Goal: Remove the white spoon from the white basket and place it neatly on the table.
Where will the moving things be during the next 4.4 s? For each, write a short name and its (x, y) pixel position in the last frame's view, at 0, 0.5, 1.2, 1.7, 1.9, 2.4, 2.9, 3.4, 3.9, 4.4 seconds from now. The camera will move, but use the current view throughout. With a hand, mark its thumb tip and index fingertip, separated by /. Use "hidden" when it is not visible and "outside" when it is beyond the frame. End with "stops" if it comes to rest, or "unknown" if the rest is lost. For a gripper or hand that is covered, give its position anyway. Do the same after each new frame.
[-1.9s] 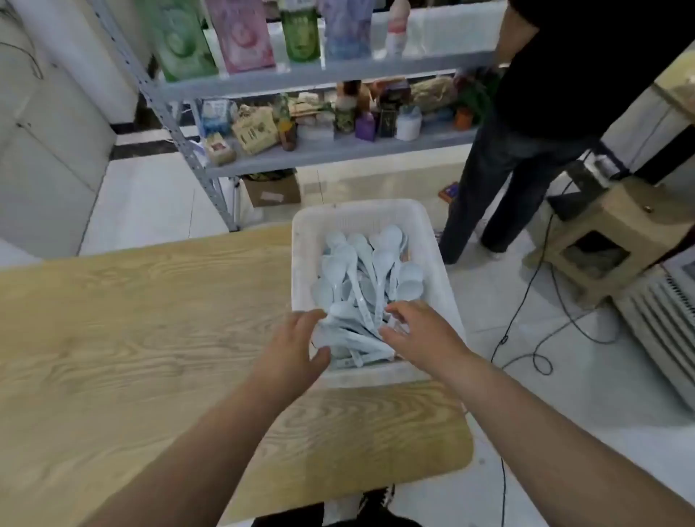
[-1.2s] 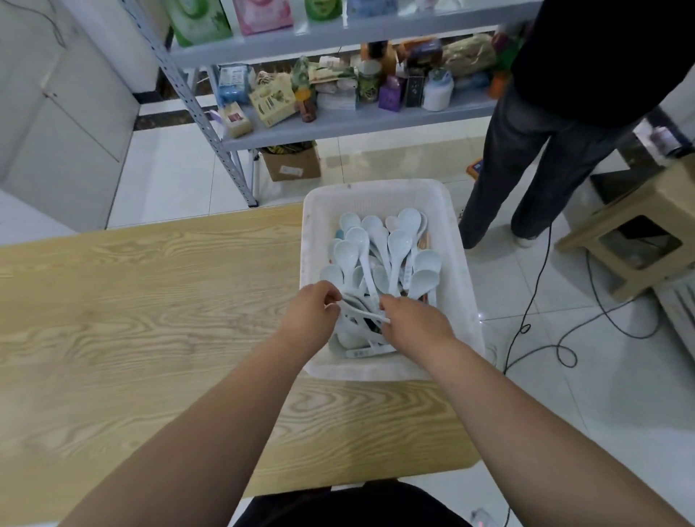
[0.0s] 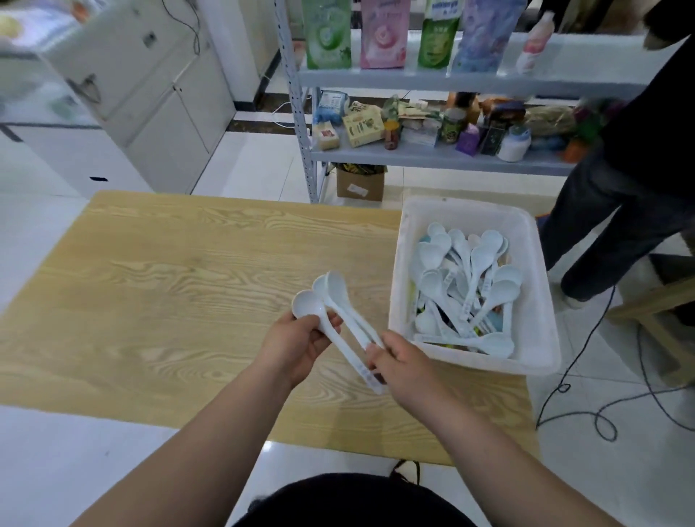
white plastic spoon: (331, 335) (163, 407) (73, 372) (43, 327) (44, 330) (41, 338) stops
white plastic spoon: (343, 313) (144, 391) (81, 350) (58, 314) stops
white plastic spoon: (351, 310) (126, 374) (65, 345) (71, 307) (72, 310) (74, 315) stops
left hand: (320, 323)/(323, 313) (154, 381)/(156, 360) (71, 366)/(78, 346) (42, 317)/(51, 306) (37, 319)/(49, 312) outside (15, 414)/(32, 413) (206, 491)/(223, 491) (366, 430)/(386, 426) (466, 381)/(473, 372)
right hand: (369, 343)/(370, 359) (158, 393)/(154, 412) (75, 358)/(73, 346) (73, 317)/(80, 311) (77, 320)/(84, 307) (18, 343)/(23, 332) (55, 450)/(55, 435) outside/(241, 517) (398, 483)/(392, 471) (503, 378)/(497, 373)

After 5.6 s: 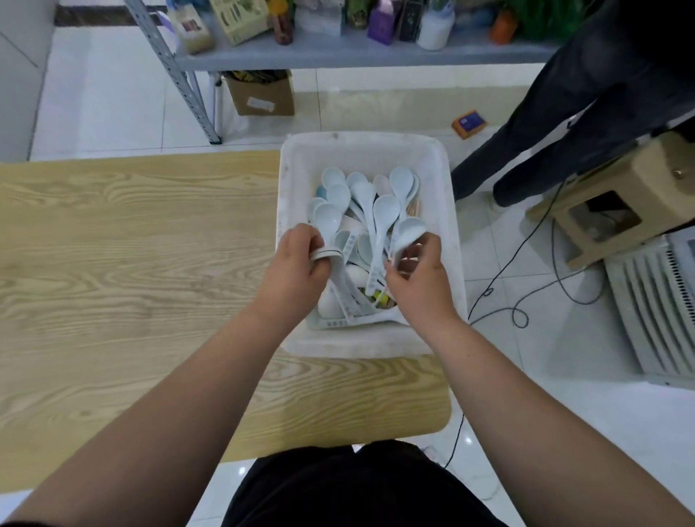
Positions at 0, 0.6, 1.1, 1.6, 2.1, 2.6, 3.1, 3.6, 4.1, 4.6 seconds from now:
white plastic spoon: (339, 277) (235, 523) outside outside outside outside outside outside outside hidden
white plastic spoon: (342, 279) (243, 510) outside outside outside outside outside outside outside hidden
white plastic spoon: (399, 248) (270, 490) outside outside outside outside outside stops
left hand: (320, 256)/(316, 252) (191, 494)/(173, 504) outside outside outside outside outside outside outside outside
right hand: (389, 261)/(407, 239) (256, 478)/(248, 459) outside outside outside outside outside outside outside outside

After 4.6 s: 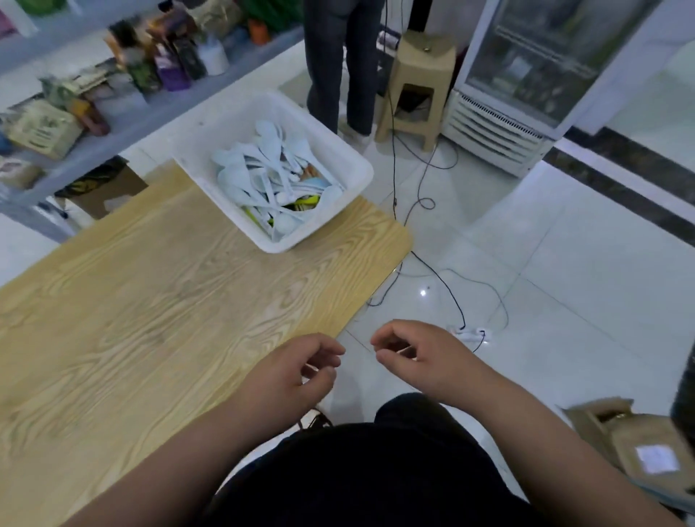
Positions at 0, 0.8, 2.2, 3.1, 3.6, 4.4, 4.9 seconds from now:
white plastic spoon: (321, 194) (321, 194) (256, 208) (310, 251) (242, 508) outside outside
white plastic spoon: hidden hidden (280, 196) (281, 274) (227, 512) outside outside
white plastic spoon: hidden hidden (293, 184) (286, 210) (247, 475) outside outside
left hand: (331, 369)/(346, 354) (353, 235)/(352, 222) (268, 225)/(261, 220) (319, 269)/(313, 259) (255, 493)/(253, 480) outside outside
right hand: (378, 352)/(371, 346) (353, 205)/(350, 205) (312, 184)/(321, 187) (305, 217)/(298, 218) (235, 428)/(224, 460) outside outside

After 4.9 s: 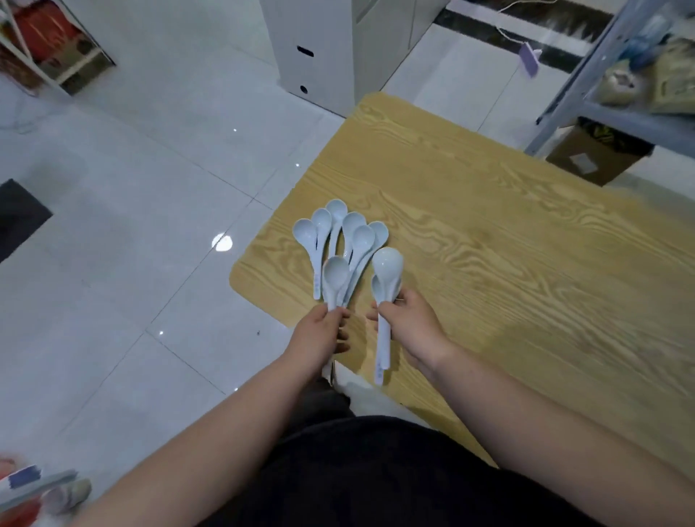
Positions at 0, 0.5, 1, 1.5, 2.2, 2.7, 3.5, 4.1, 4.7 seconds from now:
white plastic spoon: (333, 304) (298, 245) (305, 242) (336, 272) hidden hidden hidden hidden hidden
white plastic spoon: (382, 317) (389, 277) (379, 281) stops
white plastic spoon: (386, 306) (381, 270) (380, 264) stops
left hand: (335, 312)/(348, 318) (303, 270)/(307, 258) (310, 263)/(319, 249) (427, 408)/(444, 409) outside outside outside outside outside
right hand: (378, 304)/(378, 297) (384, 269)/(385, 265) (388, 280)/(400, 271) (471, 465)/(472, 441) outside outside outside outside outside

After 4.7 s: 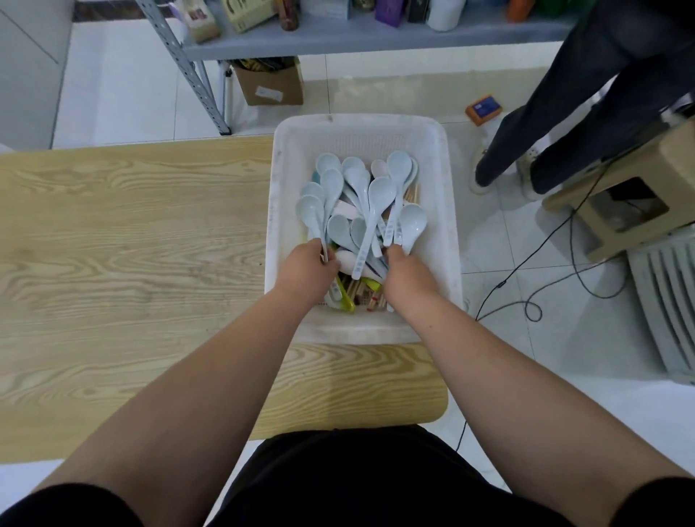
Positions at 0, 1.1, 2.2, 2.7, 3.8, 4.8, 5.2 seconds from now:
white plastic spoon: (318, 234) (298, 330) outside outside outside stops
white plastic spoon: hidden (294, 305) outside outside outside outside outside
white plastic spoon: (407, 241) (350, 302) outside outside outside outside outside
left hand: (332, 257)/(327, 261) (313, 318)/(311, 316) outside outside outside outside outside
right hand: (395, 278)/(390, 255) (325, 333)/(315, 318) outside outside outside outside outside

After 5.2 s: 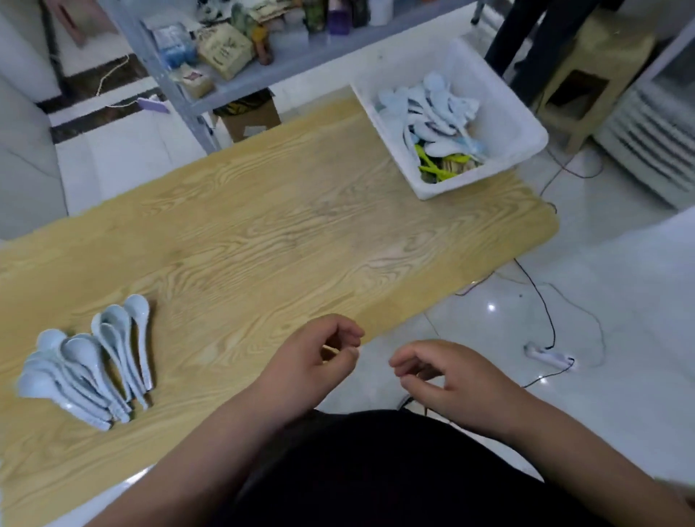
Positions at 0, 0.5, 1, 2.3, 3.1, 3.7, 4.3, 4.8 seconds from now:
white plastic spoon: hidden hidden (439, 96) (409, 117) (431, 133) (466, 118) (357, 313) (264, 372)
white plastic spoon: hidden hidden (443, 139) (443, 139) (443, 143) (454, 115) (358, 303) (280, 356)
white plastic spoon: hidden hidden (452, 110) (452, 110) (449, 120) (471, 88) (372, 269) (275, 341)
left hand: (354, 348)/(362, 337) (433, 276)/(440, 264) (477, 184)/(485, 170) (414, 160)/(402, 161) (419, 154)/(420, 161) (455, 132)/(447, 135) (359, 300)/(363, 289) (291, 354)/(281, 341)
right hand: (403, 379)/(388, 368) (462, 257)/(450, 247) (506, 184)/(494, 179) (456, 148)/(451, 142) (454, 150)/(454, 153) (467, 128)/(462, 127) (389, 272)/(384, 286) (301, 362)/(297, 366)

